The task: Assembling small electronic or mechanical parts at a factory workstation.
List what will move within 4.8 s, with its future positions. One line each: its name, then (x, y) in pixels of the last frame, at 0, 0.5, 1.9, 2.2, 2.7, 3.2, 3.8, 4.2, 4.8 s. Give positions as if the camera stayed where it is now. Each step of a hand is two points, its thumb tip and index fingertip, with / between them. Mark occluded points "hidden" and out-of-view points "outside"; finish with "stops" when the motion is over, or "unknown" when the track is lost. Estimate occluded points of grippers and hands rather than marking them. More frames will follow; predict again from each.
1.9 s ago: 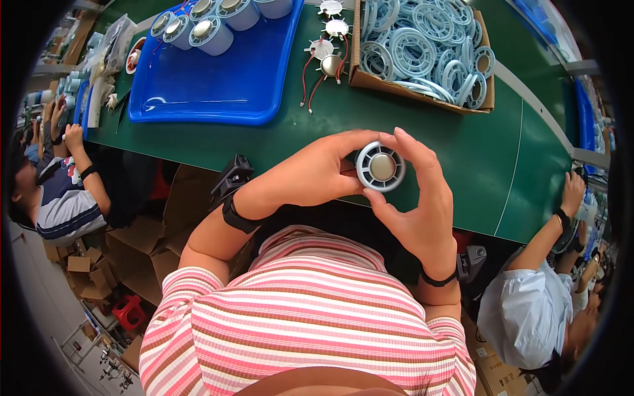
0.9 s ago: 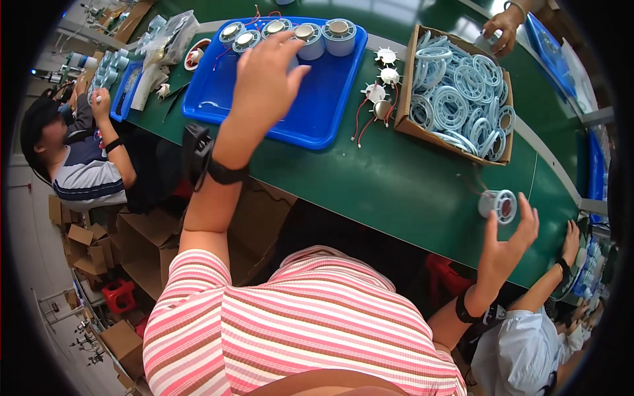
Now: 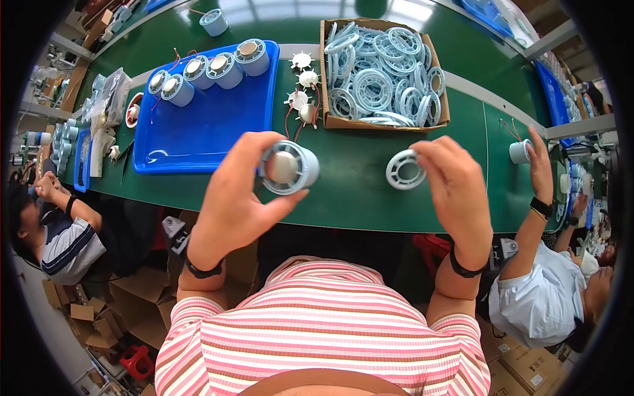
light blue cylindrical motor housing: (289, 167) (348, 189) (361, 196) (462, 170) (514, 149) stops
light blue cylindrical motor housing: (252, 56) (252, 56) (252, 56) (255, 54) (256, 45) (326, 185) (351, 189) (366, 192) (367, 191)
light blue spoked ring cover: (406, 169) (398, 179) (364, 195) (471, 167) (520, 147) stops
light blue spoked ring cover: hidden hidden hidden hidden hidden (397, 162) (391, 186) (368, 193) (368, 191)
left hand: (294, 186)/(282, 140) (351, 215)/(356, 171) (357, 199)/(367, 176) (264, 73)/(264, 46) (259, 62)/(258, 23) (324, 208)/(335, 165) (353, 215)/(359, 169) (359, 213)/(372, 170) (360, 190)/(369, 167)
right hand: (427, 148)/(426, 137) (385, 201)/(399, 162) (365, 215)/(367, 171) (458, 182)/(476, 152) (366, 32)/(359, 25) (402, 176)/(396, 157) (382, 203)/(390, 164) (360, 212)/(371, 163) (361, 208)/(371, 164)

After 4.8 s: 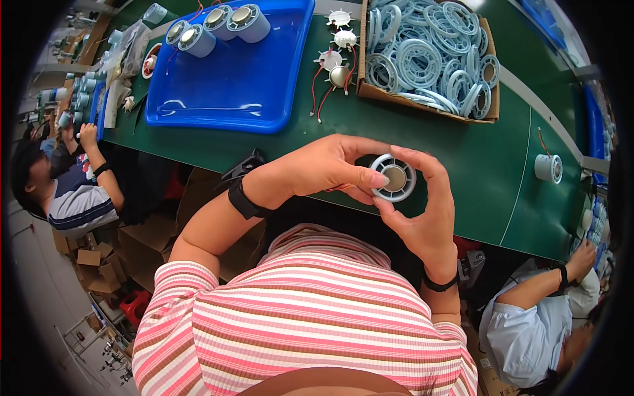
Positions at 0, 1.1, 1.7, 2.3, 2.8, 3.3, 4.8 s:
light blue cylindrical motor housing: (392, 177) (539, 176) (539, 176) (539, 176) (539, 176) (539, 176) hidden
light blue cylindrical motor housing: (249, 23) (322, 105) (365, 169) (390, 179) (389, 179) (495, 179) (528, 169)
light blue cylindrical motor housing: (221, 22) (221, 22) (221, 22) (221, 22) (221, 22) hidden (364, 163)
light blue spoked ring cover: (393, 177) (546, 178) (546, 178) (546, 178) (546, 178) (546, 178) hidden
light blue spoked ring cover: hidden (496, 97) (415, 175) (391, 179) (390, 179) (503, 180) (536, 170)
left hand: (387, 176)/(401, 154) (305, 124)/(319, 68) (362, 196)/(374, 150) (380, 201)/(402, 155) (385, 175)/(399, 156) (253, 35)/(260, 13) (358, 187)/(378, 144)
right hand: (384, 195)/(404, 151) (503, 114)/(503, 105) (404, 190)/(419, 159) (384, 203)/(407, 151) (384, 202)/(402, 157) (482, 193)/(513, 164) (430, 183)/(436, 154)

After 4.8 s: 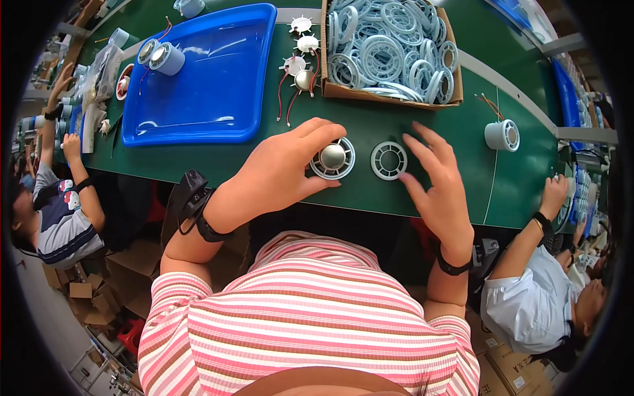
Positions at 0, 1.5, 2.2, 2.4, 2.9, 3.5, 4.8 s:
light blue cylindrical motor housing: (332, 158) (362, 166) (500, 152) (531, 150) (531, 150) (531, 150) hidden
light blue cylindrical motor housing: (166, 59) (166, 59) (172, 64) (179, 73) (293, 156) (332, 154) (406, 164)
light blue spoked ring cover: (388, 160) (362, 166) (507, 152) (537, 151) (537, 151) (537, 151) hidden
light blue spoked ring cover: hidden hidden hidden hidden (404, 101) (383, 148) (412, 164)
left hand: (330, 184)/(343, 138) (352, 168)/(366, 142) (179, 67)/(174, 41) (181, 82)/(173, 50) (300, 177)/(293, 121) (334, 185)/(338, 137) (263, 85)/(261, 63)
right hand: (403, 168)/(405, 139) (354, 192)/(357, 141) (487, 105)/(497, 90) (443, 19)/(442, 12) (432, 93)/(427, 87) (379, 174)/(378, 135) (400, 185)/(415, 143)

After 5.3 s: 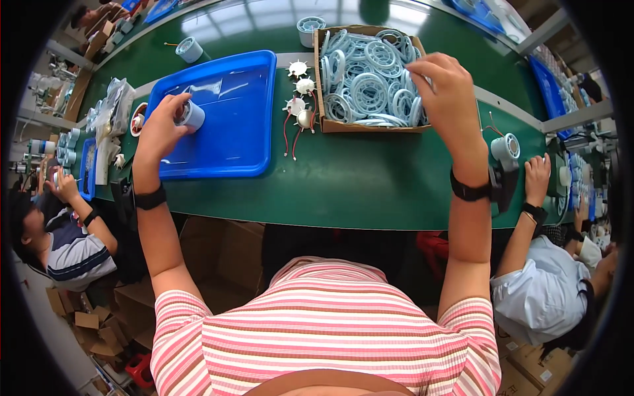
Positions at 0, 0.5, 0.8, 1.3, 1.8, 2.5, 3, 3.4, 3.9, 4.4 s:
light blue cylindrical motor housing: (189, 116) (328, 181) (329, 186) (355, 188) (363, 191) (388, 166) (492, 131) (514, 143) stops
light blue spoked ring cover: hidden (400, 95) (385, 175) (372, 191) (365, 192) (390, 166) (497, 129) (521, 141) stops
left hand: (187, 126)/(189, 93) (332, 204)/(332, 163) (331, 212)/(332, 163) (352, 211)/(361, 171) (355, 210)/(372, 171) (335, 180)/(334, 151) (315, 201)/(334, 177) (319, 198)/(332, 177) (317, 205)/(328, 182) (328, 226)/(342, 195)
right hand: (414, 75)/(413, 68) (389, 95)/(397, 84) (387, 197)/(390, 173) (370, 210)/(386, 148) (368, 213)/(366, 155) (386, 180)/(396, 141) (485, 138)/(502, 121) (402, 192)/(407, 186) (363, 230)/(353, 224) (476, 158)/(475, 152)

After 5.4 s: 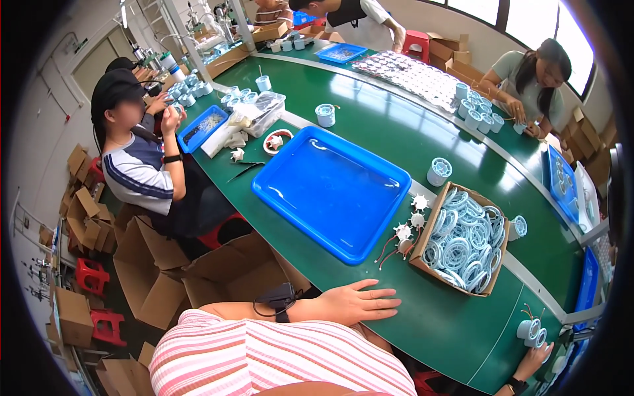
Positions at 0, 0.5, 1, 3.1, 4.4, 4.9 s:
left hand: (365, 317)/(392, 308) (346, 328)/(347, 323) (338, 344)/(340, 341) (337, 299)/(342, 295) (335, 328)/(344, 320) (321, 293)/(325, 284)
right hand: (525, 340)/(533, 338) (361, 328)/(357, 329) (358, 345)/(352, 341) (391, 342)/(391, 338) (372, 355)/(374, 345) (386, 356)/(396, 346)

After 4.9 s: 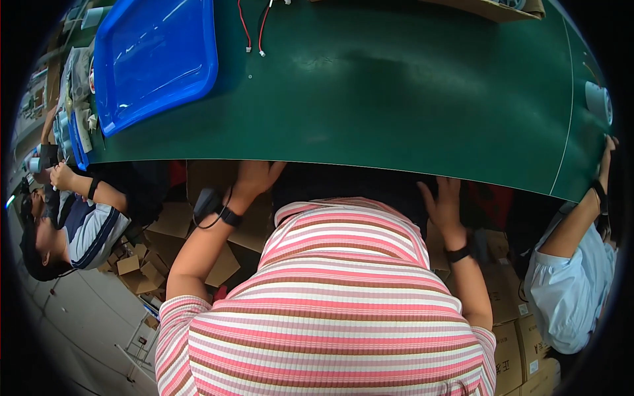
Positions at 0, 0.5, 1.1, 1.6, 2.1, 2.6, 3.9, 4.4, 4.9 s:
left hand: (286, 154)/(283, 139) (286, 144)/(286, 134) (249, 148)/(246, 136) (283, 143)/(286, 138) (289, 144)/(291, 137) (279, 142)/(281, 133) (324, 167)/(331, 145) (266, 212)/(283, 204) (296, 132)/(299, 110)
right hand: (423, 182)/(430, 163) (424, 172)/(429, 155) (402, 165)/(408, 144) (399, 178)/(392, 159) (394, 171)/(386, 155) (408, 153)/(405, 144) (419, 158)/(404, 141) (480, 256)/(475, 263) unknown

